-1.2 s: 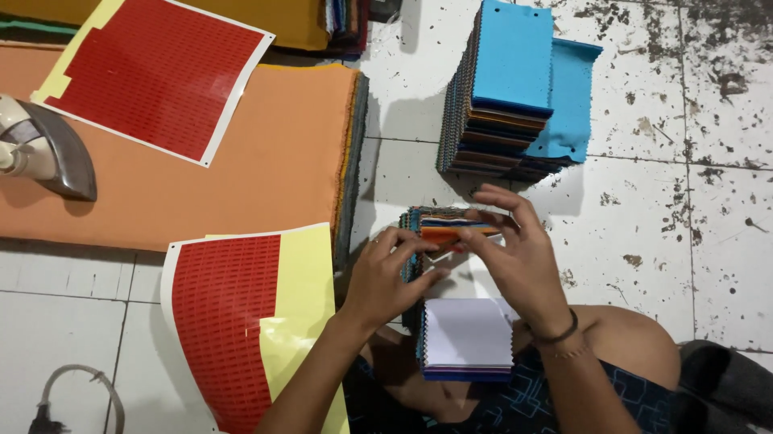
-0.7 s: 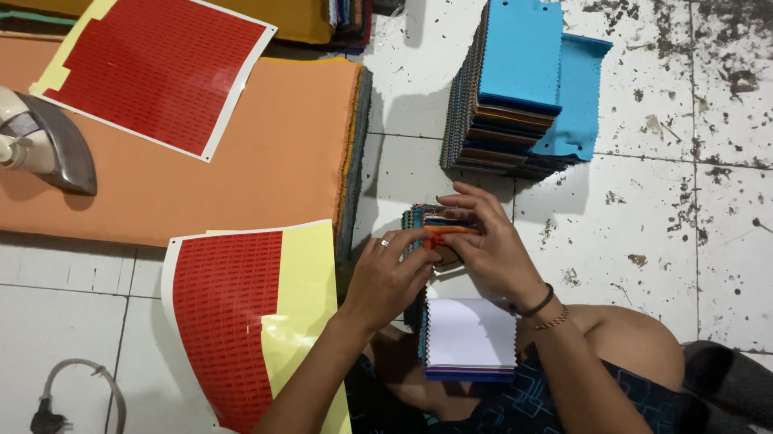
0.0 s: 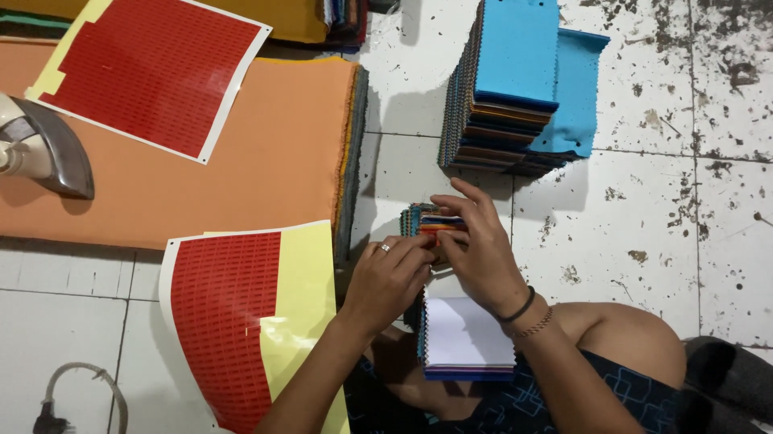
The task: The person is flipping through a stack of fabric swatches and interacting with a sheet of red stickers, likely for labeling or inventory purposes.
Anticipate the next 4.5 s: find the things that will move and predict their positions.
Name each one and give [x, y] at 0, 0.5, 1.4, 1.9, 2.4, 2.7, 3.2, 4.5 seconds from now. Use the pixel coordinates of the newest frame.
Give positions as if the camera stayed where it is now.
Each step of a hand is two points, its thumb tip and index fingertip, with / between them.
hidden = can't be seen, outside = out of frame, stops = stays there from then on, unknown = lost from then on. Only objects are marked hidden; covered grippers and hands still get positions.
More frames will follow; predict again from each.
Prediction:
open multicolored fabric swatch book: [467, 294] [467, 294] [469, 298] [462, 301] [460, 301] [441, 304] [433, 315] [433, 315]
half-used red sticker sheet with yellow backing: [251, 323] [251, 323] [251, 323] [251, 323] [251, 323] [251, 323] [258, 362] [250, 388]
left hand: [429, 262]/[433, 258] [426, 255]/[422, 212] [437, 251]/[430, 236] [438, 374]/[444, 367] [438, 387]/[433, 372] [332, 349]/[329, 339] [228, 393]/[191, 359] [243, 379]/[223, 351]
right hand: [440, 238]/[434, 198] [447, 243]/[445, 201] [487, 244]/[477, 206] [486, 283]/[478, 262] [468, 246]/[462, 227] [424, 267]/[417, 244] [301, 353]/[303, 307] [230, 390]/[228, 379]

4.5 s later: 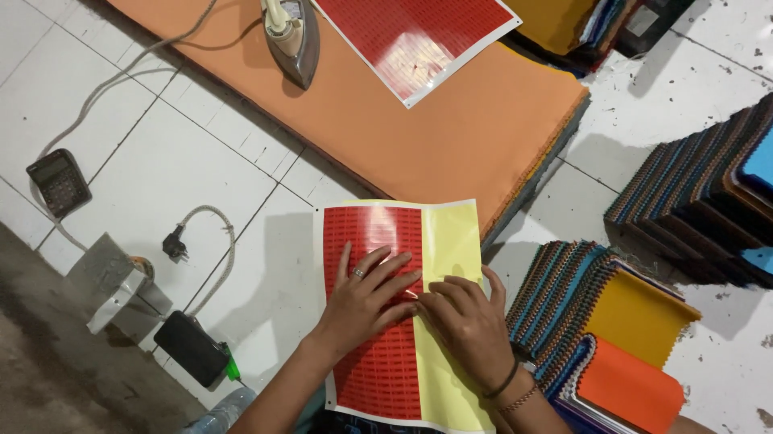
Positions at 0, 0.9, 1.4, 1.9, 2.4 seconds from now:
small red sticker: [412, 294] [400, 290] [407, 266] hidden hidden
right hand: [416, 309]/[423, 299] [422, 313]/[410, 292] [417, 310]/[413, 274] [423, 305]/[432, 266] [409, 304]/[396, 266]

